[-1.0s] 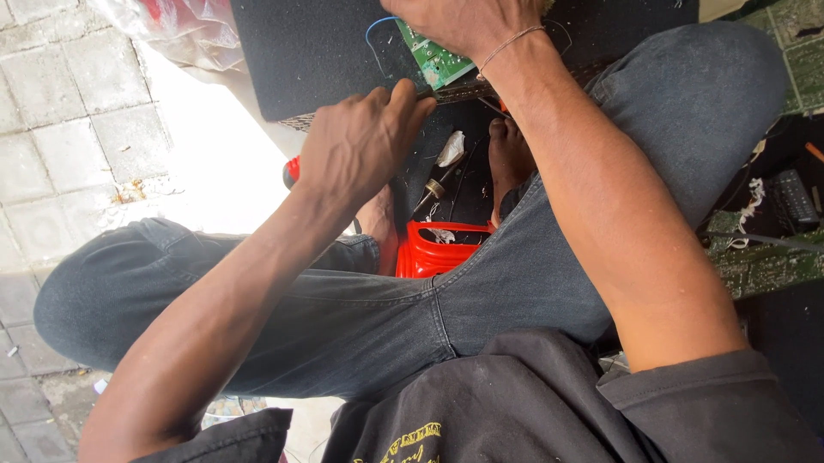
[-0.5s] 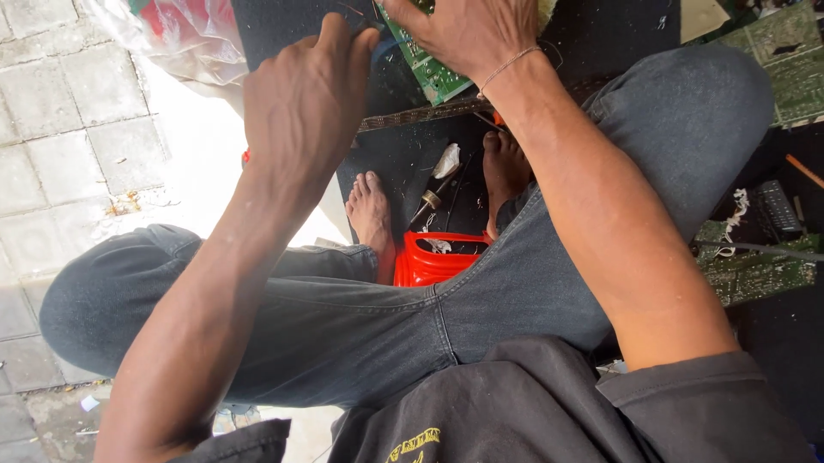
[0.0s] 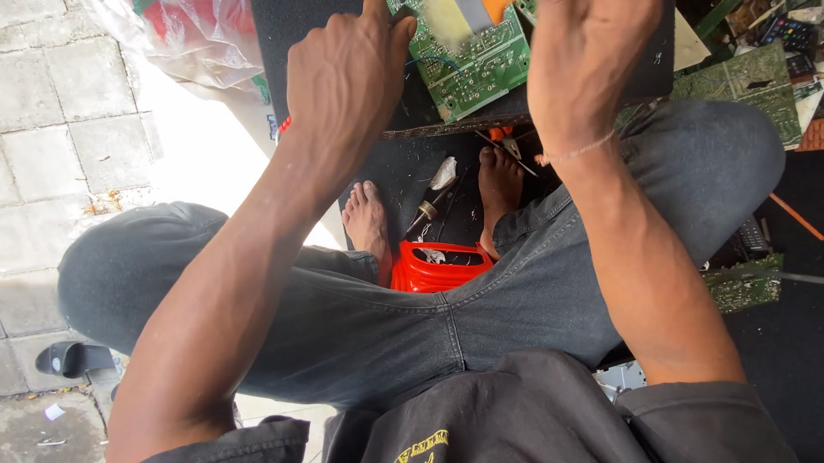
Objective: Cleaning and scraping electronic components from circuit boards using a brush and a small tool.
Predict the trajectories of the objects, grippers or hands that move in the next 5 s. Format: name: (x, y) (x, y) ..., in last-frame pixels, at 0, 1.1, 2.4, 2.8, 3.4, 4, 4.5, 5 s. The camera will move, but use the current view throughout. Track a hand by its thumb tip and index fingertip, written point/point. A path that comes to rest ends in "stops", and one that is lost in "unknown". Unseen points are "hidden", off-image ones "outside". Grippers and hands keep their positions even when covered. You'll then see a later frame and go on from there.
green circuit board with rectangular cutout: (466, 51) (466, 51) (466, 51) (466, 51) (484, 20) (538, 21) outside (456, 32)
orange-handled paintbrush: hidden (491, 93) (591, 7) (539, 8) (535, 9) (609, 24) (604, 46) (504, 113)
red utility knife: (350, 64) (386, 39) (368, 17) (371, 40) (405, 48) (449, 41) (393, 100) (354, 76)
left hand: (408, 19)/(373, 21) (439, 23)/(393, 7) outside/(392, 6) (418, 4)/(376, 28) (464, 16)/(408, 36) (519, 7)/(453, 28) (465, 49)/(416, 101) (406, 33)/(362, 77)

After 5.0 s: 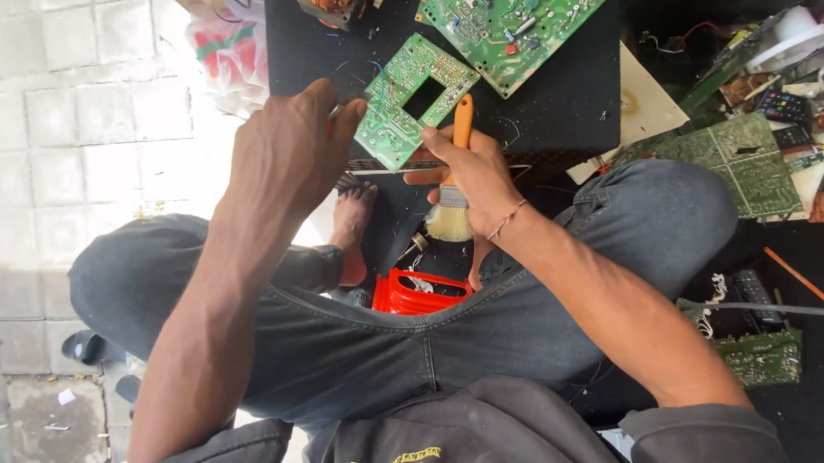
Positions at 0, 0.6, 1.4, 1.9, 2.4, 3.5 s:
green circuit board with rectangular cutout: (412, 100) (400, 81) (411, 111) (414, 128) stops
orange-handled paintbrush: (456, 165) (453, 134) (381, 64) (391, 78) (386, 84) (380, 79)
red utility knife: (315, 132) (320, 168) (317, 172) (333, 163) (335, 163) (333, 177)
left hand: (356, 102)/(323, 133) (347, 131)/(327, 156) (354, 142)/(334, 165) (366, 156)/(336, 155) (356, 153)/(343, 151) (347, 155)/(357, 140)
right hand: (424, 131)/(426, 143) (406, 122)/(408, 133) (354, 79)/(373, 72) (365, 84)/(382, 90) (362, 91)/(383, 95) (362, 86)/(366, 82)

